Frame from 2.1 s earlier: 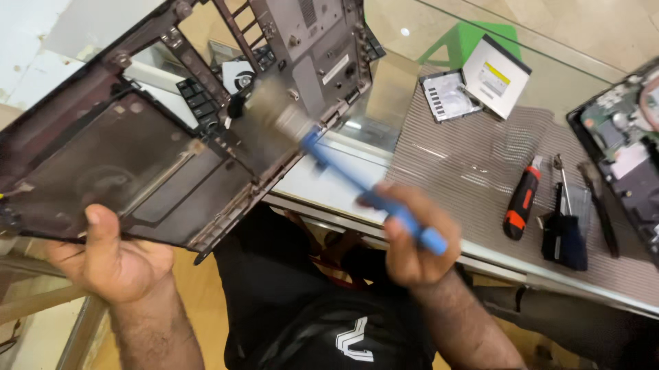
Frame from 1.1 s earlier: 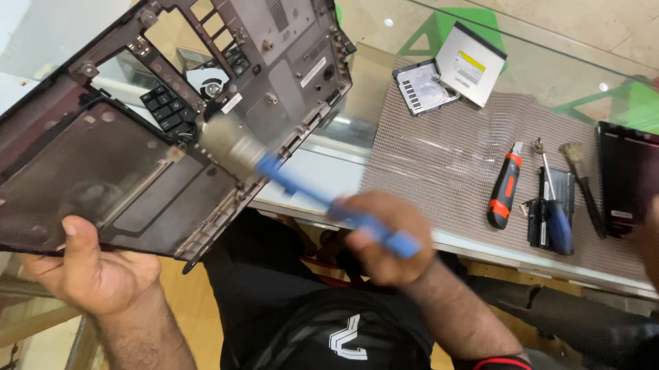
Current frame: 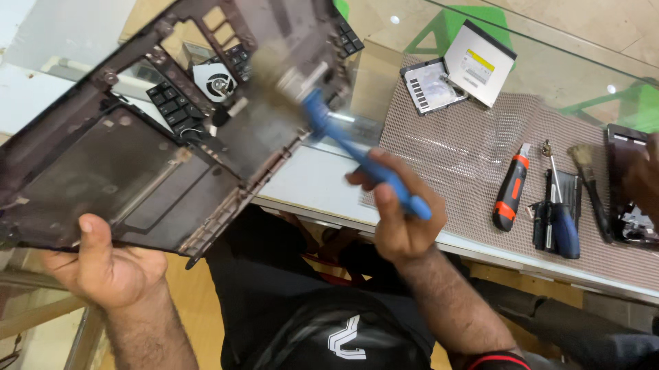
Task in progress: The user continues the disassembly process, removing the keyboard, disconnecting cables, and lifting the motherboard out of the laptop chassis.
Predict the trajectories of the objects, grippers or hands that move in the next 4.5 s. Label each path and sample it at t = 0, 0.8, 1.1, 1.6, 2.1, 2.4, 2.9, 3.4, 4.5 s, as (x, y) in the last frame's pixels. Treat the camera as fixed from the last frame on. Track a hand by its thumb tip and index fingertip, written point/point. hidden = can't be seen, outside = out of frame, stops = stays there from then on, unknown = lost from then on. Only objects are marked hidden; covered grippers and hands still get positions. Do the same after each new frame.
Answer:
laptop bottom cover: (185, 128) (198, 131) (198, 135) (190, 126) (201, 128) (188, 125) (178, 141) (150, 142) (65, 122)
blue-handled paintbrush: (338, 136) (321, 163) (341, 137) (294, 180) (334, 121) (331, 119) (270, 156) (249, 154) (255, 188)
left hand: (95, 225)/(49, 185) (103, 224)/(60, 195) (108, 221)/(45, 200) (106, 212)/(61, 186) (104, 213)/(59, 186) (98, 210)/(48, 181) (90, 224)/(48, 187) (65, 233)/(37, 210) outside
right hand: (376, 202)/(365, 171) (370, 212)/(357, 181) (381, 194)/(371, 164) (345, 219)/(331, 189) (376, 184)/(364, 156) (374, 175)/(361, 148) (332, 214)/(325, 179) (289, 231)/(293, 195) (298, 255)/(288, 222)

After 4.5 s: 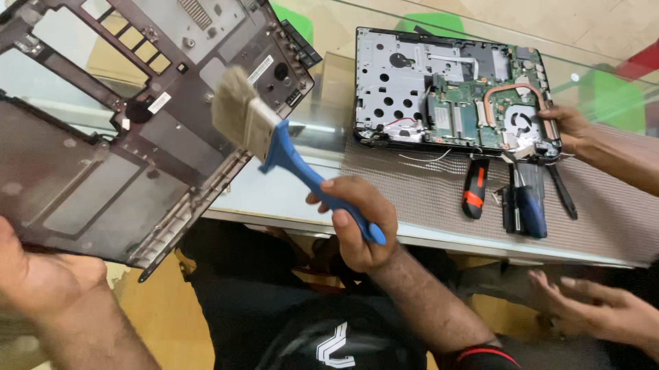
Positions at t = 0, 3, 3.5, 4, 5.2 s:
laptop bottom cover: (118, 134) (181, 57) (191, 68) stops
blue-handled paintbrush: (293, 162) (596, 150) (614, 141) (635, 131) (635, 131)
laptop chassis with motherboard: (453, 95) (453, 95) (454, 93) (440, 95) (403, 110)
left hand: outside (141, 122)/(144, 113) (353, 89)/(348, 89) (359, 96)/(355, 91) (308, 121)/(302, 109)
right hand: (339, 214)/(325, 190) (575, 194)/(581, 179) (556, 115)/(554, 107) (530, 113)/(535, 108) (501, 127)/(508, 115)

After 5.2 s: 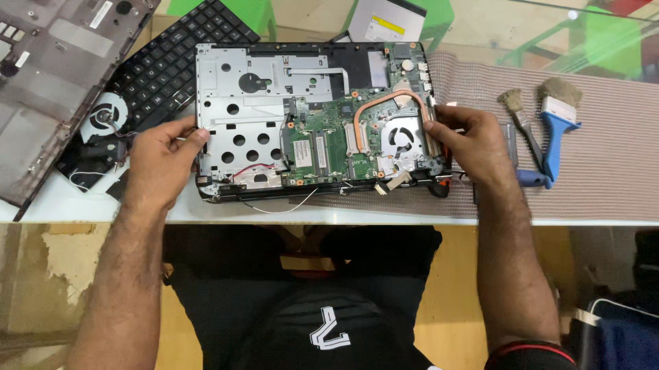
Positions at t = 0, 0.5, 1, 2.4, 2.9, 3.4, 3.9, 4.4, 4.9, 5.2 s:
laptop chassis with motherboard: (314, 118) (302, 123) (280, 138) (309, 131) (309, 131) (309, 131) (300, 133) stops
dark blue-handled screwdriver: (515, 177) (488, 186) (537, 193) (439, 295) (496, 224) (477, 144) (363, 38) (336, 46) (327, 49) (332, 50)
left hand: (205, 140)/(199, 125) (189, 131)/(194, 121) (170, 143)/(180, 131) (334, 231)/(329, 194) (356, 239)/(372, 202) (242, 191)/(214, 156) (201, 253)/(191, 233) (175, 239)/(195, 220) (178, 242)/(192, 221) (188, 241)/(195, 220)
right hand: (422, 134)/(435, 116) (462, 189)/(459, 173) (495, 184)/(495, 175) (404, 317)/(405, 318) (452, 235)/(456, 216) (450, 171)/(450, 151) (365, 69)/(369, 62) (344, 78)/(354, 73) (339, 74)/(351, 74) (346, 80)/(349, 72)

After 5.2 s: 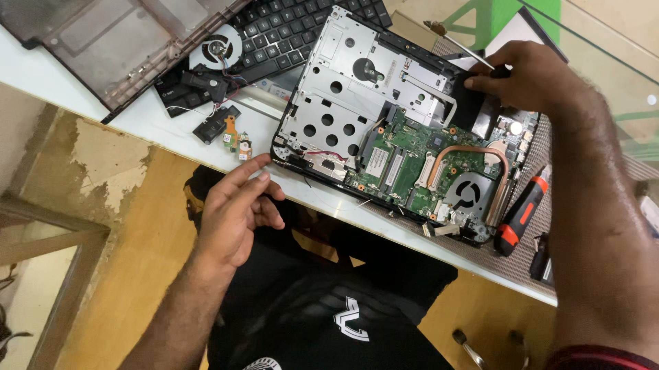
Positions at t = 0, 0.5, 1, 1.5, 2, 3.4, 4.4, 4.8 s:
dark blue-handled screwdriver: (479, 59) (497, 53) (554, 126) (557, 139) (550, 192) (515, 201) (411, 299) (396, 325)
left hand: (264, 183)/(271, 164) (266, 175)/(266, 148) (272, 154)/(277, 142) (268, 153)/(272, 140) (377, 212)/(376, 185) (402, 210)/(417, 186) (402, 294)/(409, 276) (388, 310)/(394, 297)
right hand: (473, 93)/(476, 85) (485, 86)/(493, 78) (535, 153)/(536, 147) (534, 159)/(532, 155) (528, 206)/(535, 190) (498, 218)/(513, 198) (401, 312)/(384, 307) (377, 327)/(364, 317)

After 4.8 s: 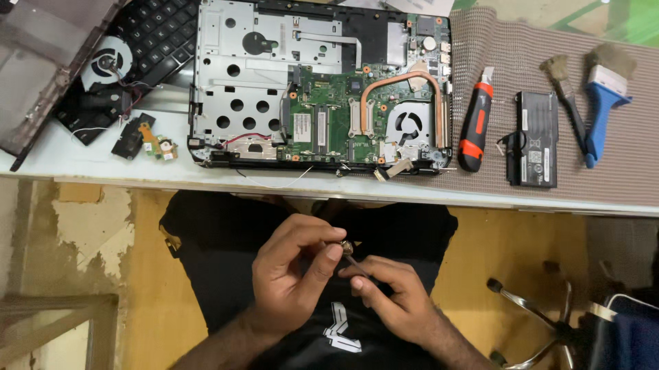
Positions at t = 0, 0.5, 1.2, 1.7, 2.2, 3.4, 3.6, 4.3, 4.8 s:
dark blue-handled screwdriver: (366, 272) (330, 273) (333, 248) (344, 251) (340, 256) (389, 263) (395, 264) (404, 257) (403, 258)
silver cooling fan: (107, 63) (107, 63) (107, 63) (118, 70) (105, 67) (402, 124) (408, 116) (420, 114) (440, 120)
left hand: (338, 255)/(343, 241) (291, 254)/(300, 250) (48, 97)/(119, 50) (83, 81)/(147, 56) (87, 97)/(127, 41) (374, 156)/(420, 107) (382, 151)/(423, 99) (390, 152)/(438, 96) (397, 151)/(484, 63)
right hand: (356, 285)/(342, 281) (328, 295)/(322, 275) (320, 259)/(322, 262) (331, 263)/(331, 266) (333, 267)/(334, 270) (380, 272)/(380, 275) (388, 272)/(387, 275) (393, 266)/(392, 268) (393, 267)/(391, 268)

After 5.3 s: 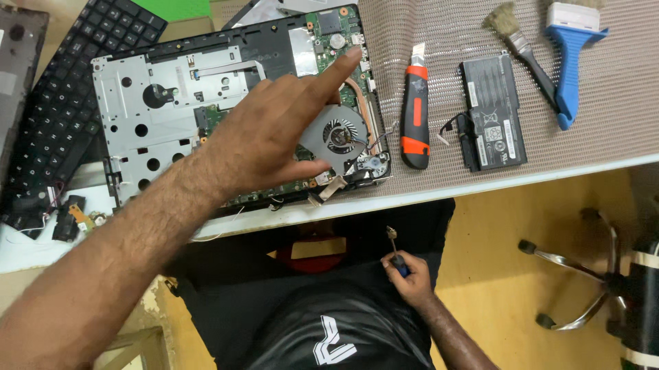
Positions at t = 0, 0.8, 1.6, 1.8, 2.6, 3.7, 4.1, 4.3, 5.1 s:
silver cooling fan: (338, 136) (336, 121) (334, 116) (341, 124) (341, 133) (335, 127) (339, 133) (334, 134) (339, 135)
left hand: (327, 174)/(346, 64) (308, 114)/(344, 110) (321, 121)/(333, 79) (329, 127)/(338, 93) (324, 173)/(357, 107) (350, 149)/(331, 98) (319, 175)/(354, 118) (320, 171)/(356, 124) (344, 174)/(359, 115)

